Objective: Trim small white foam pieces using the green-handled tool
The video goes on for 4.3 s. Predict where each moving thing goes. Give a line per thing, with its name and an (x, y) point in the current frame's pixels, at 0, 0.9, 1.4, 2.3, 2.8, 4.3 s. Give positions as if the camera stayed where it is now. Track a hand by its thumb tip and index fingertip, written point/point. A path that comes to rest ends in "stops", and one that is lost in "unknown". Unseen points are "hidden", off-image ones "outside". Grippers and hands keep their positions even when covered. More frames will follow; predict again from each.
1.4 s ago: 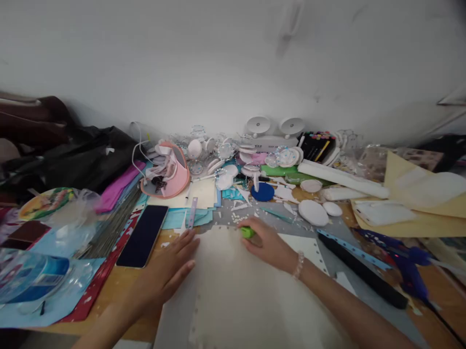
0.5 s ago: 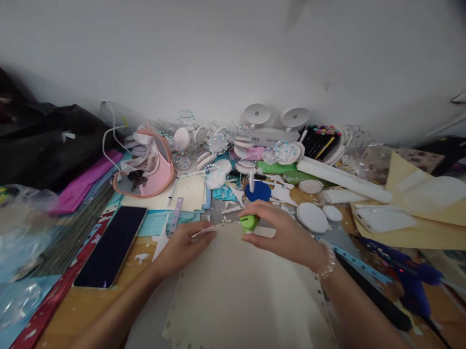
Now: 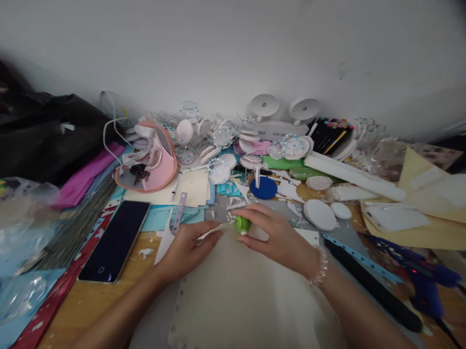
cream sheet with punched edge holes: (248, 291) (245, 294) (246, 298) (245, 295) (245, 299) (249, 304)
left hand: (221, 233)/(229, 236) (219, 234)/(223, 242) (220, 236)/(223, 242) (220, 234)/(223, 239) (219, 235)/(226, 227) (226, 232)/(221, 235)
right hand: (242, 236)/(232, 215) (241, 248)/(232, 218) (241, 250)/(235, 225) (237, 247)/(232, 221) (236, 245)/(238, 230) (236, 248)/(234, 227)

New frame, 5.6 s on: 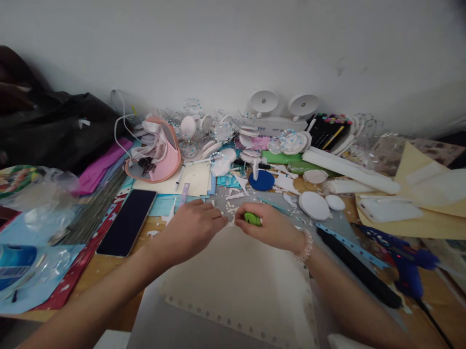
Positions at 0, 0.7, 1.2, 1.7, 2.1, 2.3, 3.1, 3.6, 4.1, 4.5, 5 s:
small green hole punch: (252, 219) (256, 207) (253, 197) (241, 221) (238, 223) (234, 228) (234, 225) (232, 226) (231, 224) (233, 221) (235, 219)
cream sheet with punched edge holes: (239, 277) (234, 285) (233, 286) (232, 286) (231, 287) (229, 288) (232, 285) (232, 284) (231, 284) (232, 283) (237, 284)
right hand: (239, 221)/(237, 224) (244, 207)/(241, 207) (250, 204)/(242, 191) (233, 239)/(230, 215) (232, 240)/(227, 216) (230, 246)/(224, 220) (226, 236)/(229, 224) (231, 234)/(234, 230) (227, 233)/(231, 225) (227, 239)/(229, 221) (231, 233)/(231, 218)

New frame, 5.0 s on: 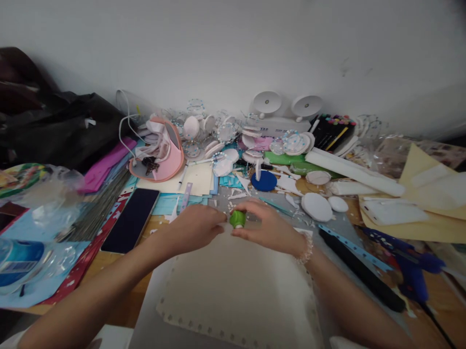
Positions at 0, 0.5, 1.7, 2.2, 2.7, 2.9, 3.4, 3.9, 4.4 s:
small green hole punch: (237, 219) (248, 200) (252, 221) (260, 206) (256, 210) (245, 230) (243, 230) (238, 228) (235, 228)
cream sheet with punched edge holes: (239, 283) (232, 287) (233, 293) (231, 295) (231, 292) (235, 294) (234, 288) (227, 287) (224, 288)
left hand: (221, 226)/(218, 229) (215, 231)/(214, 239) (224, 234)/(219, 243) (222, 236)/(215, 246) (225, 231)/(229, 231) (226, 232)/(226, 239) (230, 231)/(222, 241) (225, 227)/(223, 233) (222, 226)/(221, 233)
right hand: (233, 233)/(233, 217) (248, 205)/(242, 198) (239, 222)/(238, 225) (245, 202)/(246, 206) (250, 221)/(248, 204) (240, 250)/(236, 224) (235, 251)/(234, 226) (235, 247)/(230, 225) (230, 243)/(229, 228)

